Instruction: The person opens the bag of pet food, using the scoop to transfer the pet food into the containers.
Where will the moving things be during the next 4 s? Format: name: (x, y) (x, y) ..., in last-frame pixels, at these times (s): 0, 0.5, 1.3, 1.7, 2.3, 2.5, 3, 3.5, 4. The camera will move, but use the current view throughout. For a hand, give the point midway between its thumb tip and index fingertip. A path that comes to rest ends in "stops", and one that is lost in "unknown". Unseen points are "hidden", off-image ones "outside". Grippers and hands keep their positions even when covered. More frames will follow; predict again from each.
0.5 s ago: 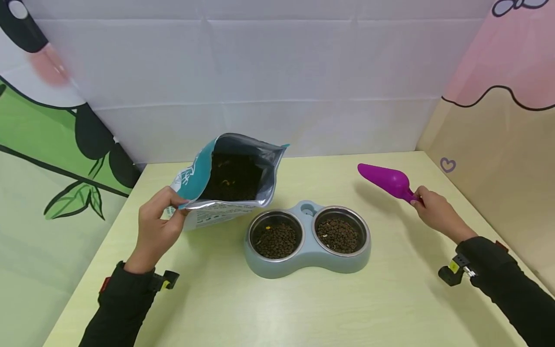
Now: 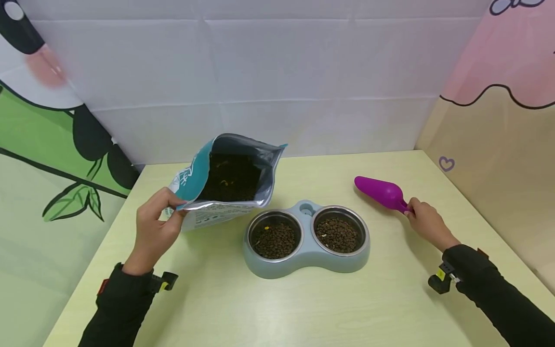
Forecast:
teal and white pet food bag: (224, 182) (224, 182) (225, 183) (225, 183) (232, 175) (238, 170) (234, 171) (227, 176) (216, 187)
purple plastic scoop: (389, 195) (388, 199) (386, 203) (384, 174) stops
left hand: (177, 205) (176, 205) (176, 207) (177, 206) (189, 195) (193, 190) (191, 193) (192, 191) (180, 193)
right hand: (398, 211) (396, 217) (393, 222) (386, 188) (230, 162) (214, 178) (211, 182) (207, 183) (191, 197)

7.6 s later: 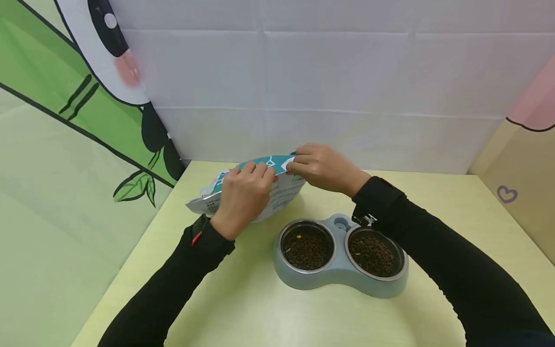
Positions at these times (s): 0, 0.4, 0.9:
teal and white pet food bag: (256, 188) (259, 188) (266, 183)
left hand: (261, 175) (248, 184) (244, 185)
right hand: (281, 172) (290, 170) (300, 159)

